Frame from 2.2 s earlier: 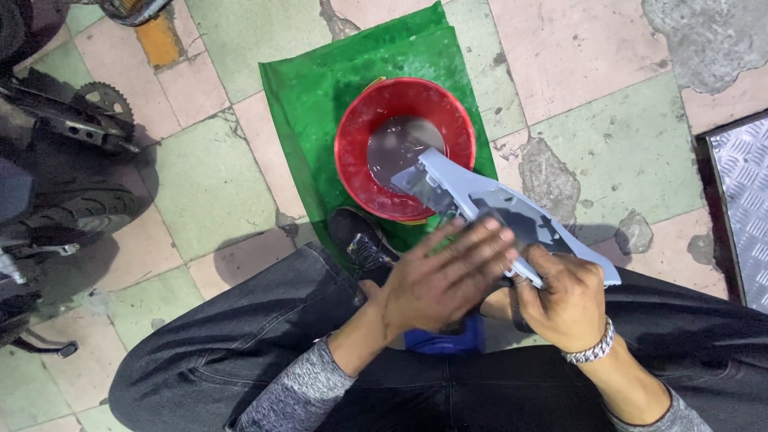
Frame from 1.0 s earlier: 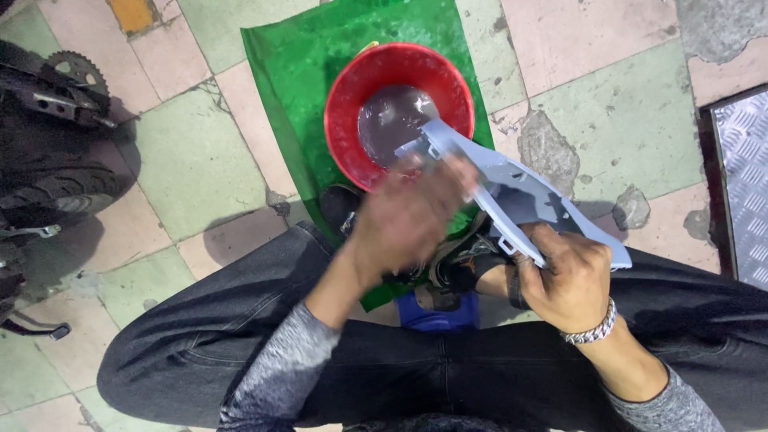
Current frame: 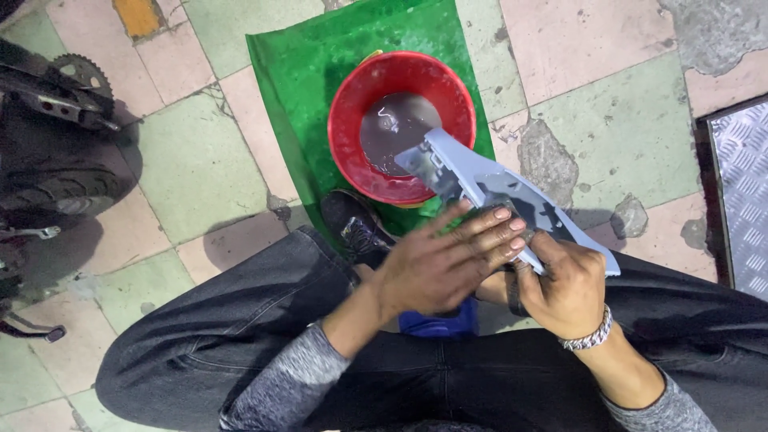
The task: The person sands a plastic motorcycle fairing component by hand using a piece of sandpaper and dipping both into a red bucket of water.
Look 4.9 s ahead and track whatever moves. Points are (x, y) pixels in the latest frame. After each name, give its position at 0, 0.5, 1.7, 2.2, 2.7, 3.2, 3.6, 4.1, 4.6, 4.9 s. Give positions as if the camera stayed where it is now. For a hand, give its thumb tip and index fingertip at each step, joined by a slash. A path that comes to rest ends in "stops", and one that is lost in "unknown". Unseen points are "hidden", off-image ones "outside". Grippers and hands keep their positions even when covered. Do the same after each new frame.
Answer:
light blue plastic fairing: (510, 198) (518, 201) (516, 203) (434, 182) (359, 137) (339, 212) (318, 128) (345, 97) (372, 100) (371, 92)
dark sandpaper piece: (499, 214) (453, 153) hidden hidden (338, 170) (352, 133) (410, 106) (432, 65) (463, 8) (400, 55)
left hand: (487, 255)/(522, 229) (459, 220)/(485, 187) (472, 227)/(497, 194) (477, 268)/(468, 237) (372, 179)/(359, 165) (373, 162)/(378, 114) (263, 57)/(276, 34) (312, 96)/(306, 47) (357, 88)/(364, 56) (358, 79)/(366, 55)
right hand: (520, 245)/(525, 255) (520, 246)/(522, 246) (522, 246)/(525, 251) (498, 301)/(474, 276) (347, 252)/(356, 219) (400, 192)/(369, 135) (435, 116)/(420, 107) (411, 127)/(408, 128) (465, 42)/(457, 6) (397, 84)/(384, 46)

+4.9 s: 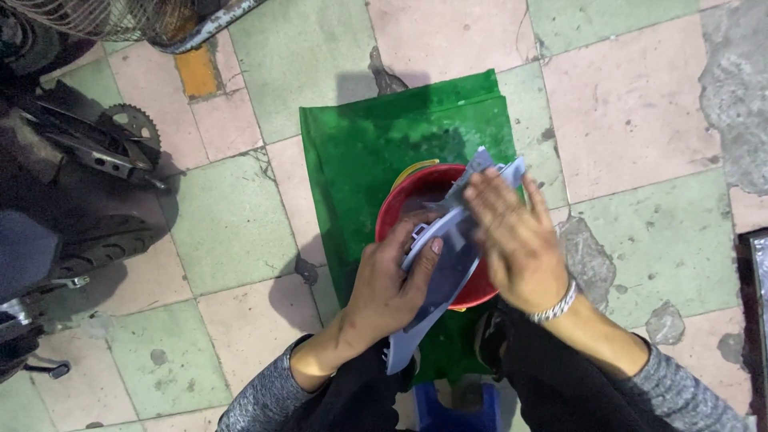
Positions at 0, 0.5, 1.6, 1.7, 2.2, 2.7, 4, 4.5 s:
light blue plastic fairing: (450, 254) (455, 250) (459, 259) (460, 259) (459, 259) (461, 256) (464, 256) (468, 253)
dark sandpaper piece: (475, 206) hidden (470, 224) (468, 225) (470, 227) (480, 217) (501, 203) (505, 196)
left hand: (438, 241)/(447, 215) (439, 240)/(446, 216) (448, 243)/(452, 219) (447, 242)/(451, 217) (447, 244)/(454, 219) (448, 243)/(454, 217) (452, 250)/(452, 221) (453, 249)/(453, 221)
right hand: (469, 232)/(460, 197) (484, 230)/(470, 199) (485, 239)/(468, 208) (485, 243)/(465, 215) (483, 247)/(467, 216) (488, 235)/(470, 211) (488, 229)/(480, 200) (487, 224)/(480, 197)

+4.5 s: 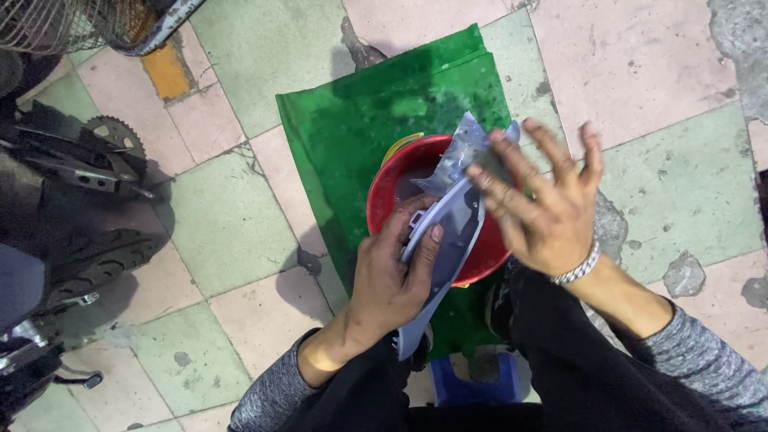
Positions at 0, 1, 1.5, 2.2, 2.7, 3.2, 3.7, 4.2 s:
light blue plastic fairing: (454, 234) (451, 233) (421, 240) (327, 306) (348, 321) (354, 324) (360, 312) (353, 297)
dark sandpaper piece: (492, 166) (507, 147) (495, 132) (453, 177) (430, 177) (399, 226) (403, 198) (400, 210)
left hand: (436, 232)/(435, 201) (433, 231)/(433, 200) (402, 218)/(404, 173) (325, 268)/(340, 235) (341, 292)/(353, 257) (350, 285)/(358, 251) (352, 281)/(353, 241) (344, 282)/(346, 244)
right hand: (476, 198)/(465, 170) (491, 178)/(487, 147) (501, 153)/(492, 122) (466, 195)/(443, 183) (449, 189)/(445, 191) (433, 258)/(398, 232) (414, 232)/(397, 199) (421, 239)/(390, 217)

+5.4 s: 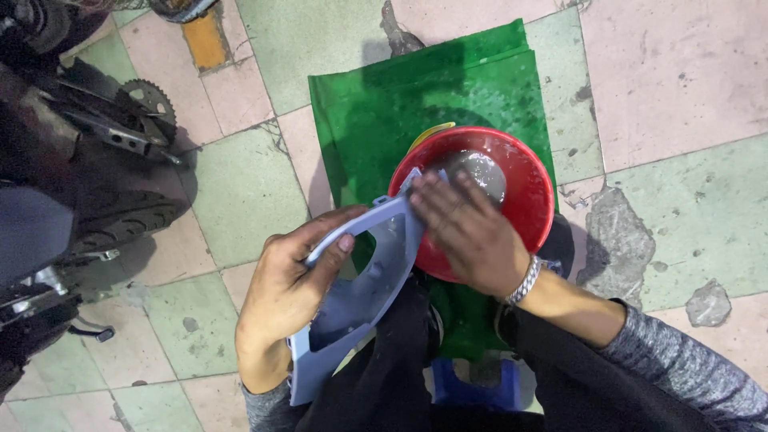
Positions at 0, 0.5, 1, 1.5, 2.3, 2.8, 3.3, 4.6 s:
light blue plastic fairing: (360, 282) (364, 283) (373, 279) (373, 278) (373, 279) (376, 281) stops
left hand: (352, 241)/(368, 213) (357, 244)/(370, 214) (360, 245)/(372, 215) (363, 245)/(372, 215) (367, 245)/(377, 214) stops
right hand: (435, 227)/(411, 197) (432, 229)/(410, 193) (443, 211)/(430, 170) (428, 223)/(410, 189) (422, 228)/(405, 189) (434, 217)/(416, 176) (428, 225)/(412, 185) (435, 220)/(424, 183)

